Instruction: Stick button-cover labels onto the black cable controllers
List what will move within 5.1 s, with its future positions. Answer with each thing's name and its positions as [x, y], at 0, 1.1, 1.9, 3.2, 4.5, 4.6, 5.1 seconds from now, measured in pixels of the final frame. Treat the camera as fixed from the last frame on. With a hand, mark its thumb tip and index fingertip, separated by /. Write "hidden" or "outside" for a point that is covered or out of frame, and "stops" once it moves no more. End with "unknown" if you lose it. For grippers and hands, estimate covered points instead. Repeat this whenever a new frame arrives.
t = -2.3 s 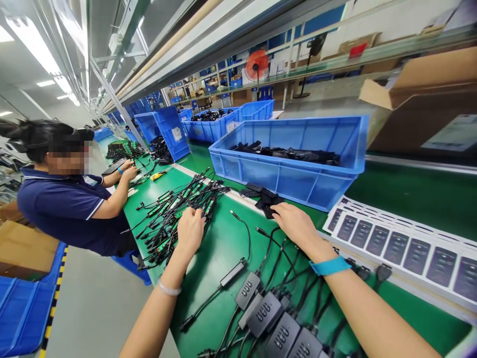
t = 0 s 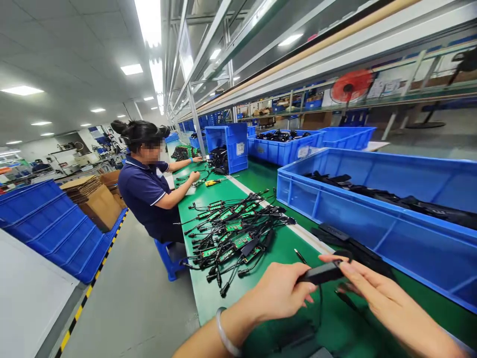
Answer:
black cable controller with green circuit board: [322, 274] [295, 313] hidden hidden hidden hidden hidden
black three-button cover: [322, 271] [295, 311] hidden hidden hidden hidden hidden
black cable controller with green circuit board: hidden [232, 237] [321, 264] [331, 282] [326, 320] stops
black three-button cover: hidden [371, 259] [365, 276] [334, 281] [325, 316] stops
black cable controller with green circuit board: [251, 247] [251, 247] [251, 247] [251, 247] [259, 239] [264, 240] [312, 271]
black three-button cover: hidden hidden hidden hidden [369, 256] [378, 267] [359, 275]
left hand: [314, 289]/[321, 287] [240, 241]/[239, 239] [343, 297]/[333, 273] [345, 303]/[346, 302] [258, 245]/[253, 242] [266, 243]/[259, 242] [307, 283]/[311, 268]
right hand: [341, 262]/[327, 267] [391, 252]/[378, 252] [364, 276]/[350, 265] [341, 260]/[331, 276] [386, 256]/[375, 245] [388, 256]/[375, 247] [361, 260]/[358, 259]

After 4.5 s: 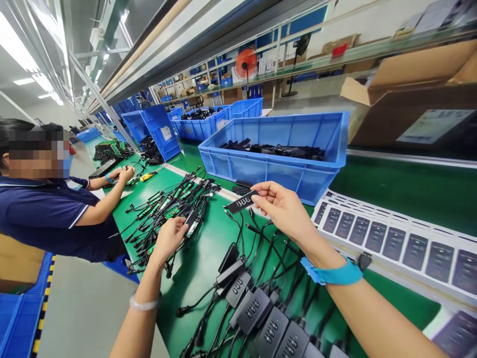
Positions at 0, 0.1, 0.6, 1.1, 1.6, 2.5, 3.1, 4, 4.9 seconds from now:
black cable controller with green circuit board: [191, 219] [192, 218] [221, 227] [224, 234] [223, 241] [225, 268] [225, 268] hidden hidden
black three-button cover: [242, 202] [245, 208] [236, 218] [227, 234] [224, 239] [225, 266] [225, 266] hidden hidden
black cable controller with green circuit board: hidden hidden hidden hidden hidden [194, 212] [194, 221] [219, 238] [235, 272]
black three-button cover: hidden hidden hidden hidden hidden [270, 197] [243, 201] [221, 238] [238, 273]
left hand: [191, 225]/[189, 223] [193, 220]/[191, 221] [219, 239]/[223, 225] [243, 257]/[236, 230] [230, 250]/[230, 235] [206, 218]/[202, 214] [191, 221]/[194, 216] [238, 266]/[232, 238] [231, 288]/[230, 252]
right hand: [252, 197]/[250, 191] [251, 197]/[248, 193] [239, 206]/[241, 206] [229, 219]/[232, 218] [223, 223]/[220, 230] [279, 197]/[271, 197] [238, 208]/[239, 206] [220, 228]/[224, 224] [251, 207]/[249, 207]

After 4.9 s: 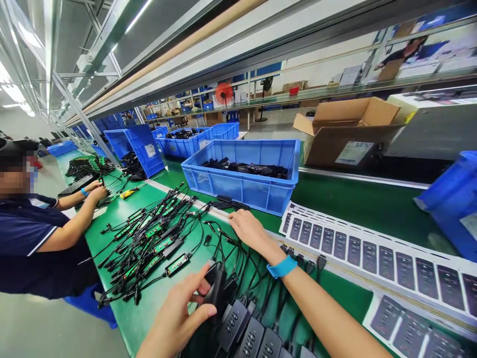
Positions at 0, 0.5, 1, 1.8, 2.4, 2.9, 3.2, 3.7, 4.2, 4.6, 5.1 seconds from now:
black cable controller with green circuit board: [215, 286] [208, 279] [208, 279] hidden hidden hidden hidden hidden hidden hidden hidden
black three-button cover: [218, 286] [208, 277] [208, 277] hidden hidden hidden hidden hidden hidden hidden hidden
black cable controller with green circuit board: [177, 265] [177, 264] [181, 244] [199, 253] [205, 277] [206, 279] [206, 279] [206, 279] hidden hidden hidden
black three-button cover: hidden [238, 221] [214, 240] [202, 250] [206, 275] [206, 276] [206, 276] [206, 276] hidden hidden hidden
black cable controller with green circuit board: hidden hidden hidden hidden hidden [157, 251] [159, 249] [170, 228] [204, 242] stops
black three-button cover: hidden hidden hidden hidden hidden [236, 209] [233, 207] [221, 220] [206, 241] stops
left hand: [210, 302]/[210, 265] [173, 273]/[171, 261] [189, 255]/[187, 243] [205, 266]/[209, 252] [201, 291]/[202, 259] [166, 259]/[166, 252] [169, 254]/[172, 252] [173, 237]/[176, 233] [220, 266]/[217, 241] [214, 258]/[214, 243] [216, 261]/[216, 245]
right hand: [230, 220]/[228, 221] [242, 225]/[241, 225] [213, 226]/[212, 224] [200, 237]/[201, 235] [238, 216]/[238, 219] [242, 213]/[241, 214] [238, 209]/[232, 201] [220, 218]/[223, 215] [207, 239]/[210, 225] [206, 234]/[212, 232] [207, 232]/[214, 229]

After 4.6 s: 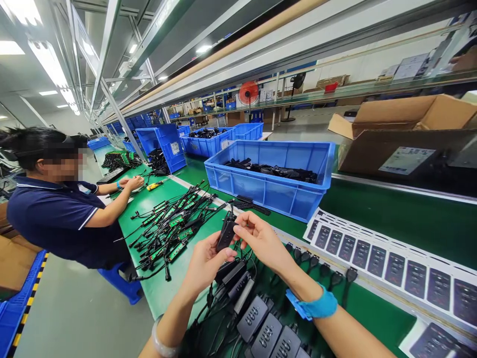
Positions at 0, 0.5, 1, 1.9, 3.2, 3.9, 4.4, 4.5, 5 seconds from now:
black cable controller with green circuit board: [225, 234] [227, 236] [227, 238] [229, 271] [229, 270] hidden hidden hidden hidden
black three-button cover: [227, 232] [229, 235] [228, 236] [229, 268] [229, 267] hidden hidden hidden hidden
black cable controller with green circuit board: hidden hidden hidden hidden [205, 224] [225, 238] [219, 242] [220, 253] [226, 269]
black three-button cover: hidden hidden hidden [265, 211] [255, 213] [228, 237] [219, 239] [220, 251] [226, 266]
left hand: [238, 250]/[237, 237] [240, 252]/[239, 239] [232, 249]/[235, 239] [228, 290]/[228, 282] [206, 227]/[204, 223] [237, 256]/[237, 240] [218, 252]/[222, 241] [219, 263]/[223, 247] [180, 246]/[180, 239]
right hand: [232, 226]/[237, 226] [233, 226]/[237, 224] [233, 226]/[227, 226] [273, 217]/[270, 212] [254, 212]/[252, 199] [231, 229]/[235, 221] [238, 223]/[240, 235] [251, 213]/[253, 224] [248, 211]/[247, 212]

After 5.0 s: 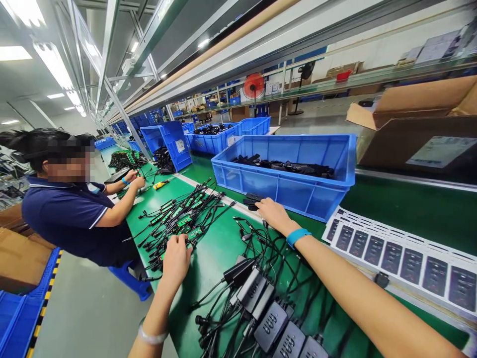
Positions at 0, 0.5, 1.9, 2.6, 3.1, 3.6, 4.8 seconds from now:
black cable controller with green circuit board: [186, 239] [180, 230] [234, 241] [242, 274] [232, 264] [232, 264] hidden
black three-button cover: [253, 205] [265, 207] [236, 239] [244, 272] [231, 262] [231, 262] hidden
black cable controller with green circuit board: hidden hidden [186, 255] [186, 255] [186, 253] [194, 236] [227, 249]
black three-button cover: hidden hidden hidden hidden [259, 205] [240, 233] [229, 246]
left hand: [189, 247]/[189, 239] [187, 236]/[191, 235] [235, 255]/[241, 249] [243, 289]/[241, 260] [182, 262]/[181, 257] [201, 243]/[200, 238] [232, 260]/[232, 242]
right hand: [259, 210]/[257, 211] [267, 203]/[261, 198] [245, 224]/[240, 236] [255, 206]/[256, 207] [262, 200]/[260, 202] [245, 222]/[246, 216] [232, 234]/[233, 231]

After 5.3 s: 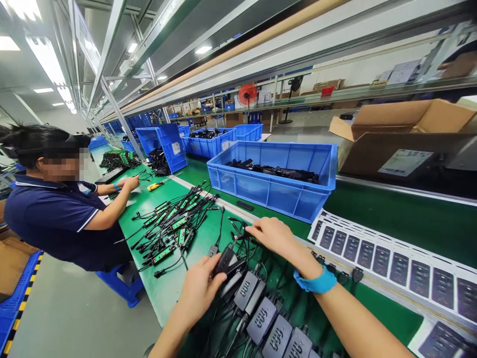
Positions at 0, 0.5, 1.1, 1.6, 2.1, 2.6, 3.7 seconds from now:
black cable controller with green circuit board: [223, 263] [210, 258] [210, 258] hidden hidden hidden hidden
black three-button cover: [224, 261] [210, 256] [210, 256] hidden hidden hidden hidden
black cable controller with green circuit board: hidden [182, 236] [193, 236] [211, 250] [212, 251] [212, 255] [212, 255]
black three-button cover: [245, 207] [244, 204] [223, 226] [212, 252] [214, 250] [212, 253] [212, 253]
left hand: [225, 272]/[227, 257] [185, 243]/[182, 240] [193, 238]/[195, 243] [225, 274]/[223, 248] [214, 262]/[218, 251] [210, 256]/[209, 241] [215, 257]/[220, 245]
right hand: [247, 226]/[256, 239] [246, 209]/[249, 207] [232, 217]/[228, 213] [216, 239]/[220, 239] [217, 232]/[215, 245] [306, 178]/[305, 171] [352, 225]/[348, 211]

